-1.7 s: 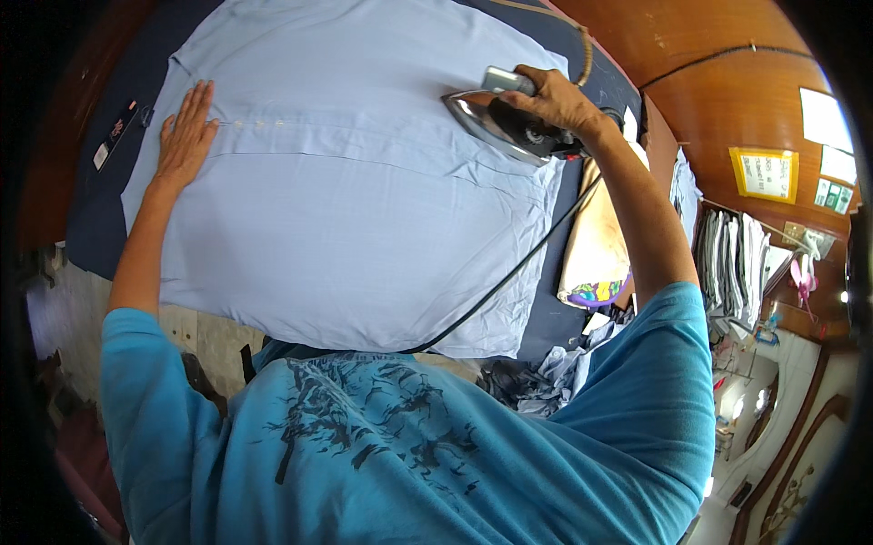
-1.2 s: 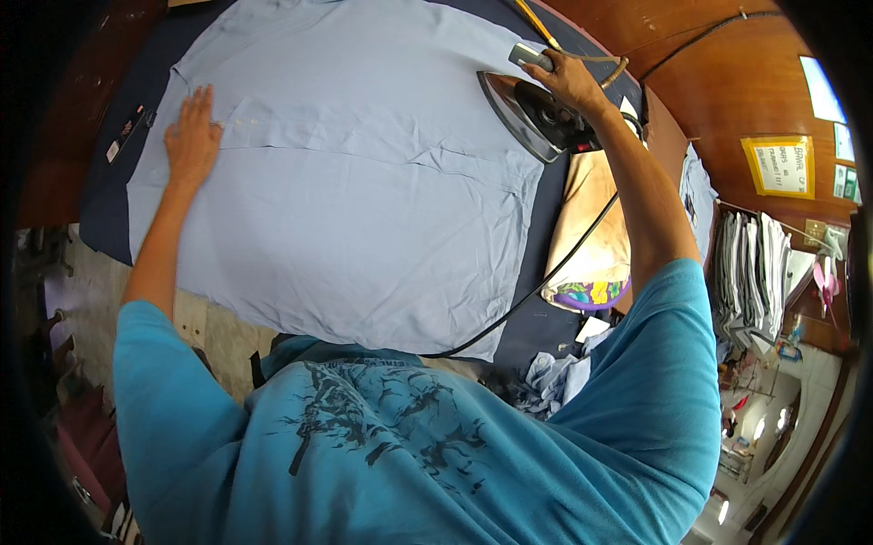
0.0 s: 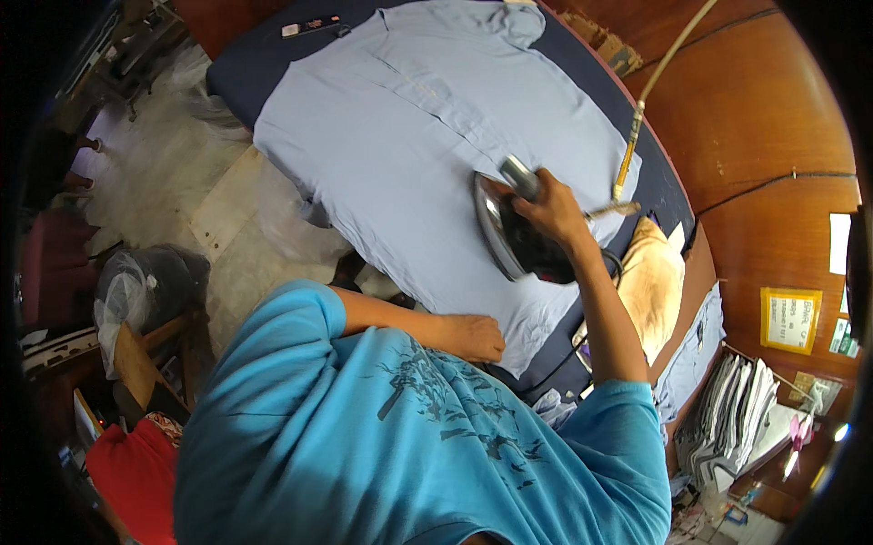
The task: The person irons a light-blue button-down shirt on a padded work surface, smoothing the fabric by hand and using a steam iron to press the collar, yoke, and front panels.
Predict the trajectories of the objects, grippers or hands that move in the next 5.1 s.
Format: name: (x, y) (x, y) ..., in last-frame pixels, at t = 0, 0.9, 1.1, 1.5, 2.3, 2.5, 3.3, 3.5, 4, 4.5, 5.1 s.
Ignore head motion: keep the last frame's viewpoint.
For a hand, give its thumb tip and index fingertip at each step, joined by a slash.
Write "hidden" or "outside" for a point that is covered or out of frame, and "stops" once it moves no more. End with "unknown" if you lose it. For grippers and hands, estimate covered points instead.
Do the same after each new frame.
steam iron: (522, 233) (611, 312) (635, 305) (634, 293) stops
left hand: (486, 362)/(491, 360) (271, 359)/(268, 356) (275, 367)/(270, 364) (273, 318)/(263, 313) (230, 308)/(237, 300) (234, 341)/(239, 337) (210, 327)/(215, 331) (200, 282)/(203, 283) (179, 234)/(182, 239) (172, 215)/(179, 219) (175, 238)/(177, 242)
right hand: (515, 199)/(533, 182) (635, 264)/(650, 245) (654, 271)/(664, 256) (664, 259)/(677, 253) (311, 157)/(310, 139) (301, 128)/(300, 105) (298, 148)/(310, 113) (290, 138)/(302, 101) (289, 125)/(292, 109) (276, 120)/(283, 107) (283, 138)/(281, 110)

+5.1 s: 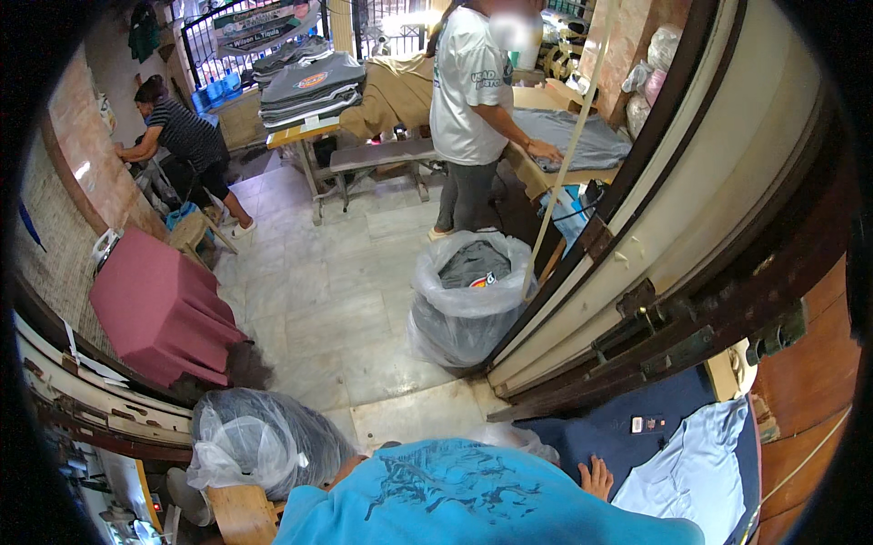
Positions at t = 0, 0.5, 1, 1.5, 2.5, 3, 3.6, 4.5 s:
left hand: (369, 460)/(364, 457) (379, 450)/(372, 443) (374, 479)/(364, 467) (364, 510)/(349, 495) (486, 521)/(498, 517) (501, 543)/(510, 529) outside/(341, 543) (342, 511)/(321, 492)
right hand: (571, 489)/(582, 467) (569, 481)/(583, 465) (573, 486)/(585, 461) (575, 479)/(588, 454) (569, 473)/(582, 447) (572, 477)/(585, 451) stops

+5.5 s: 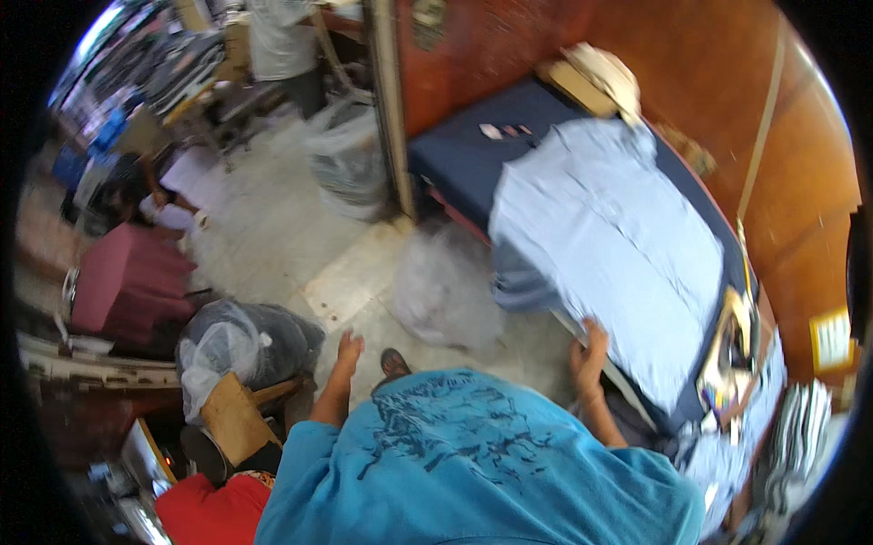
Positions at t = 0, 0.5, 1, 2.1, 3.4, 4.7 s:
steam iron: (737, 347) (737, 347) (737, 347) (737, 347) (677, 239) (647, 237)
light-blue button-down shirt: (617, 245) (617, 245) (623, 261) (615, 274) (609, 265) (616, 233)
left hand: (360, 338)/(352, 327) (479, 202)/(462, 189) (471, 191)/(463, 189) (551, 189)/(555, 169) (633, 171)/(643, 176) (553, 177)/(547, 172)
right hand: (578, 342)/(584, 324) (671, 385)/(684, 392) (668, 407)/(667, 413) (675, 348)/(688, 337) (677, 237)/(684, 227) (643, 224)/(653, 226)

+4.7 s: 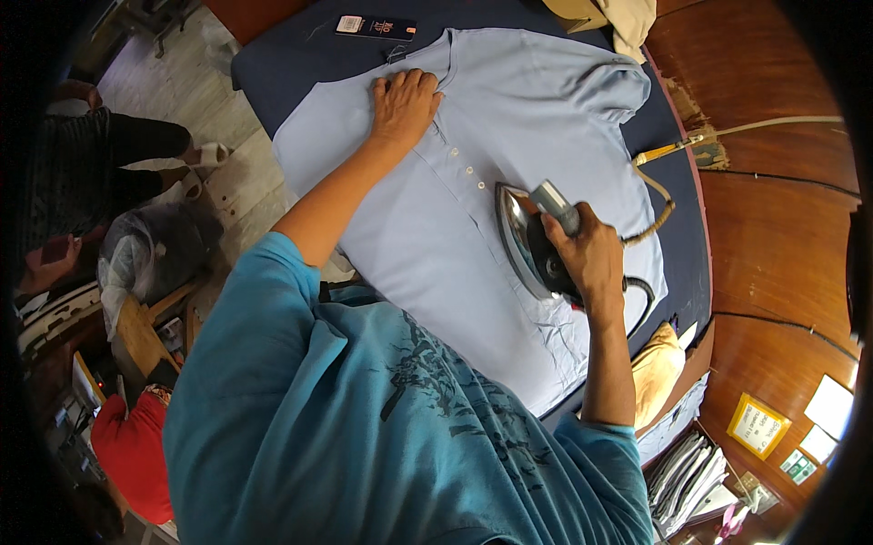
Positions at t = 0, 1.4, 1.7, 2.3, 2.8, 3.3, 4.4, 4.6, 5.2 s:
steam iron: (542, 245) (460, 116) (459, 115) (448, 108) (455, 123) (524, 184) (521, 264) (509, 289) (505, 246)
left hand: (437, 96)/(430, 88) (492, 245)/(503, 240) (495, 248)/(505, 243) (484, 253)/(497, 244) (352, 131)/(344, 101) (379, 119)/(377, 85) (462, 133)/(487, 114) (493, 190)/(508, 184) (454, 125)/(473, 103)
right hand: (547, 218)/(572, 219) (430, 103)/(450, 70) (432, 95)/(454, 64) (422, 87)/(428, 58) (427, 108)/(438, 72) (520, 149)/(546, 136) (532, 247)/(550, 242) (508, 300)/(526, 272) (513, 239)/(535, 227)

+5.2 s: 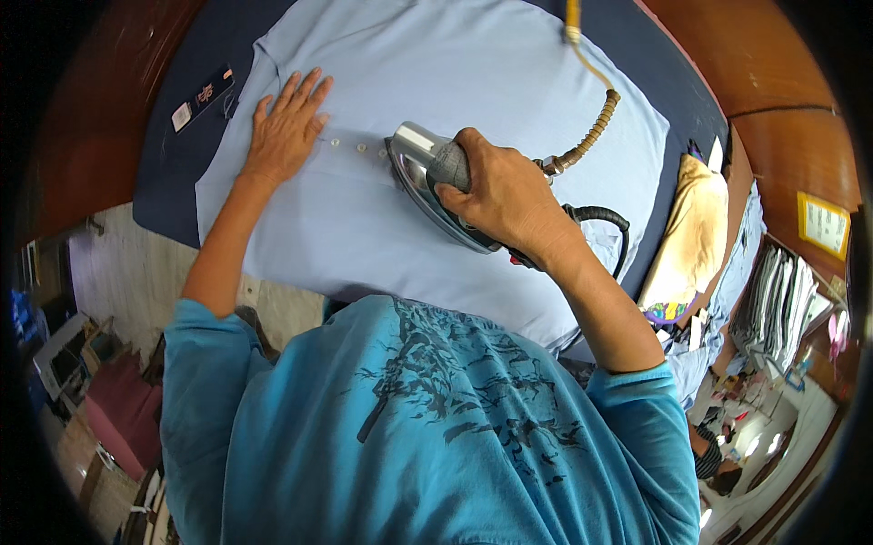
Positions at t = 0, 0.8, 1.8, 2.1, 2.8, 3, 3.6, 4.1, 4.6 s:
steam iron: (447, 192) (409, 122) (457, 205) (431, 215) (409, 213) (453, 200) (468, 137) (396, 104) (377, 93)
left hand: (327, 113)/(330, 79) (323, 114)/(327, 80) (301, 122)/(308, 87) (302, 121)/(307, 87) (304, 121)/(308, 86) (305, 119)/(310, 84) (304, 120)/(309, 85) (297, 119)/(302, 85) (297, 120)/(298, 83)
right hand: (443, 187)/(463, 154) (411, 108)/(398, 79) (472, 214)/(474, 173) (432, 218)/(443, 178) (420, 220)/(429, 178) (462, 205)/(469, 165) (478, 129)/(479, 96) (387, 105)/(400, 64) (399, 97)/(369, 70)

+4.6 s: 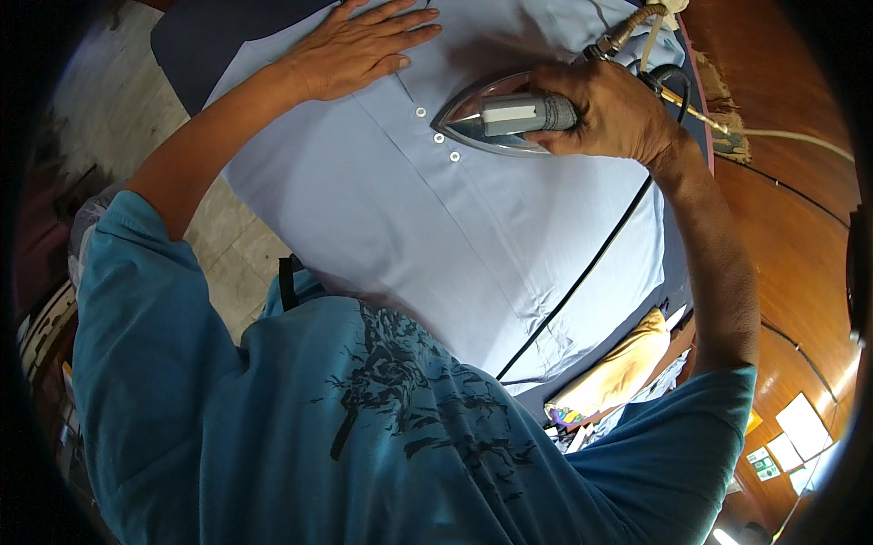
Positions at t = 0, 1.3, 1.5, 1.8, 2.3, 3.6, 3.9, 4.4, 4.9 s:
steam iron: (511, 117) (427, 241) (425, 240) (417, 237) (404, 215) (522, 298) (575, 277) (573, 373) (561, 355)
left hand: (401, 63)/(429, 30) (402, 58)/(434, 30) (404, 57)/(435, 28) (405, 59)/(438, 31) (406, 61)/(440, 32) (402, 83)/(436, 52) (394, 74)/(433, 43) (514, 276)/(540, 269) (535, 256)/(538, 252)
right hand: (530, 140)/(522, 90) (433, 239)/(465, 209) (436, 228)/(467, 209) (435, 223)/(462, 213) (413, 203)/(448, 190) (535, 302)/(550, 275) (596, 266)/(610, 241) (599, 369)/(607, 354) (581, 346)/(587, 342)

